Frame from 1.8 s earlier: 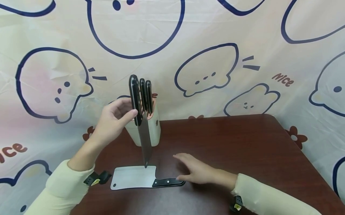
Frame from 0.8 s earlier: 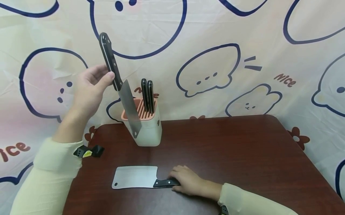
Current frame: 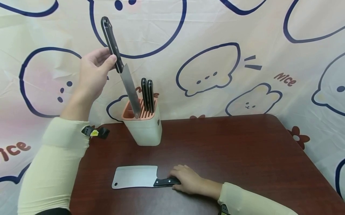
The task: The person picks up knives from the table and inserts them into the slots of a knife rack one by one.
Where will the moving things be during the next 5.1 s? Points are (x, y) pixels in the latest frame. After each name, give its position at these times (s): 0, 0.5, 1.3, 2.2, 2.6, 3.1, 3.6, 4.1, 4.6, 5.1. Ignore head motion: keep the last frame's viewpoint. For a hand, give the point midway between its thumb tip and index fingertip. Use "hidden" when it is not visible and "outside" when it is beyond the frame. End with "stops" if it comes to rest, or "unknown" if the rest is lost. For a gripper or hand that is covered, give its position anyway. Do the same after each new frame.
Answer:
steel cleaver with black handle: (122, 72) (127, 73) (134, 87) (137, 94) (138, 96) (139, 98) (139, 98) (140, 95) stops
steel cleaver with black handle: (148, 178) (148, 178) (149, 178) (156, 173) (162, 170) (174, 162) (194, 152) (212, 142) (223, 126) (218, 119)
left hand: (112, 52) (116, 54) (127, 72) (133, 89) (134, 94) (136, 98) (135, 98) (130, 96) (133, 93) (152, 94)
right hand: (167, 184) (166, 184) (169, 181) (173, 170) (177, 161) (188, 150) (207, 137) (221, 125) (227, 109) (218, 102)

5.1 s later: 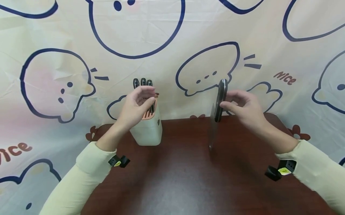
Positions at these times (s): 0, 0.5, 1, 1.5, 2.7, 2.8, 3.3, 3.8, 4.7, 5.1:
steel cleaver with black handle: (217, 118) (207, 115) (203, 114) (202, 116) (164, 115) (159, 115) (138, 102) (123, 89) (115, 74) (117, 71)
left hand: (152, 94) (182, 99) (198, 104) (199, 105) (158, 101) (154, 100) (131, 85) (115, 73) (104, 56) (108, 54)
right hand: (217, 101) (205, 96) (202, 93) (200, 94) (190, 99) (187, 100) (173, 105) (161, 110) (150, 111) (149, 111)

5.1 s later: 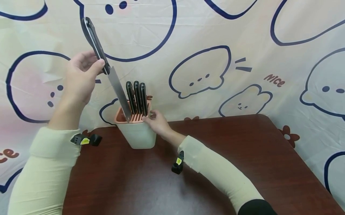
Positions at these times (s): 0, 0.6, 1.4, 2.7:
steel cleaver with black handle: (109, 74) (115, 80) (122, 93) (126, 103)
left hand: (99, 56) (105, 63) (116, 84) (122, 106)

